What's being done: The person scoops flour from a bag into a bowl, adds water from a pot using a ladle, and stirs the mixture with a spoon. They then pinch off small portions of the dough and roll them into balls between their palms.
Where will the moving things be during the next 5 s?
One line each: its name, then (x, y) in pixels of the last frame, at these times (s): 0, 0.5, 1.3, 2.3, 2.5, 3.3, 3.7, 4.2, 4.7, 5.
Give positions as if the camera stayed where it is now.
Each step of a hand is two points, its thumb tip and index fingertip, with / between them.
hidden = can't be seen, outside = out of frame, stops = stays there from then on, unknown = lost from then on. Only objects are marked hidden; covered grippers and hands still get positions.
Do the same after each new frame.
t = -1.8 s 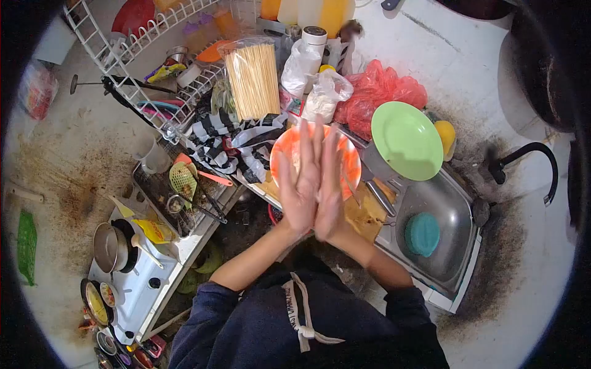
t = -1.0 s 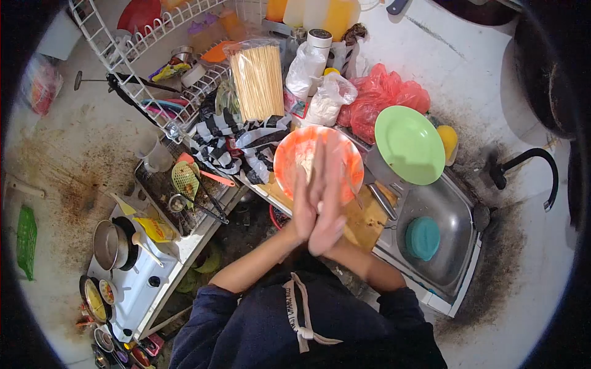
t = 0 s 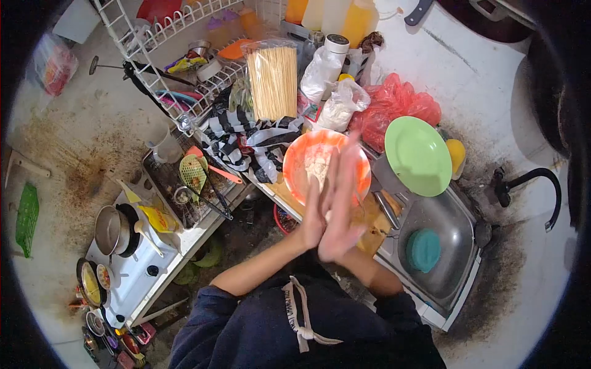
small dough ball: (328, 217) (329, 213) (331, 208) (329, 222) (338, 222) (370, 223) (373, 227) (356, 218) (336, 206) (327, 200)
left hand: (313, 175)/(336, 156) (294, 160)/(321, 131) (297, 173)/(322, 143) (305, 195)/(320, 155) (303, 208)/(324, 151) (374, 204)/(374, 172) (388, 203)/(387, 182) unknown
right hand: (297, 178)/(344, 142) (321, 192)/(344, 150) (361, 214)/(340, 146) (373, 223)/(350, 161) (389, 212)/(356, 153) (392, 201)/(392, 163) (397, 236)/(403, 176) (334, 261)/(332, 201) (341, 199)/(371, 143) (308, 182)/(336, 145)

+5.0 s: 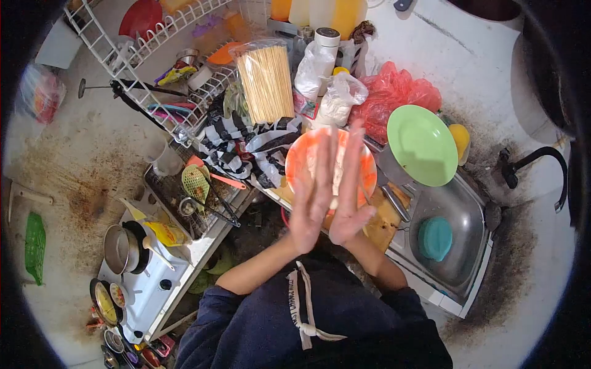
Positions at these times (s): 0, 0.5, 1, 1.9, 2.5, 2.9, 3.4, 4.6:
small dough ball: (333, 203) (328, 202) (323, 200) (428, 146) stops
left hand: (284, 178)/(318, 130) (281, 162)/(317, 136) (278, 158)/(323, 129) (438, 100)/(430, 108) (359, 156)/(379, 132) (300, 183)/(283, 146) (324, 215)/(295, 160) (296, 130)/(320, 113)
right hand: (312, 188)/(337, 145) (307, 256)/(314, 164) (318, 198)/(334, 141) (450, 125)/(453, 105) (364, 171)/(369, 115) (342, 166)/(336, 157) (332, 173)/(329, 168) (321, 180)/(318, 167)

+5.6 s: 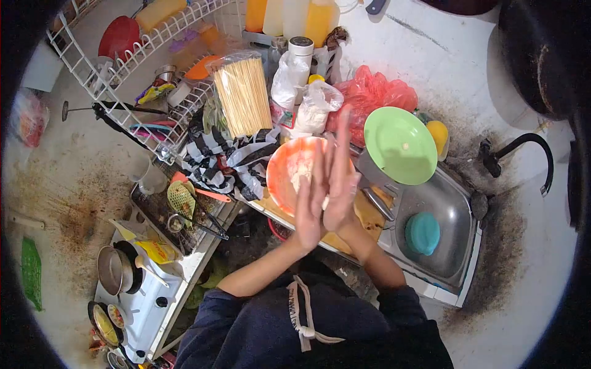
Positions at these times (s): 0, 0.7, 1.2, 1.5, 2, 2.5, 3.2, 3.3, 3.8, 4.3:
small dough ball: (325, 203) (321, 200) (319, 199) (318, 198) (333, 199) (338, 196) (344, 193) (347, 194) (358, 198) hidden
left hand: (305, 175)/(321, 143) (311, 187)/(324, 149) (310, 175)/(313, 135) (304, 161)/(315, 136) (312, 157)/(319, 124) (324, 174)/(318, 127) (325, 167)/(333, 130) (308, 159)/(318, 118) (338, 169)/(358, 138) (374, 146)/(391, 121)
right hand: (296, 199)/(308, 136) (319, 179)/(339, 147) (294, 238)/(294, 164) (310, 220)/(324, 141) (383, 223)/(349, 134) (378, 180)/(362, 122) (335, 168)/(379, 124) (311, 192)/(350, 138) (332, 188)/(366, 145) (357, 197)/(402, 139)

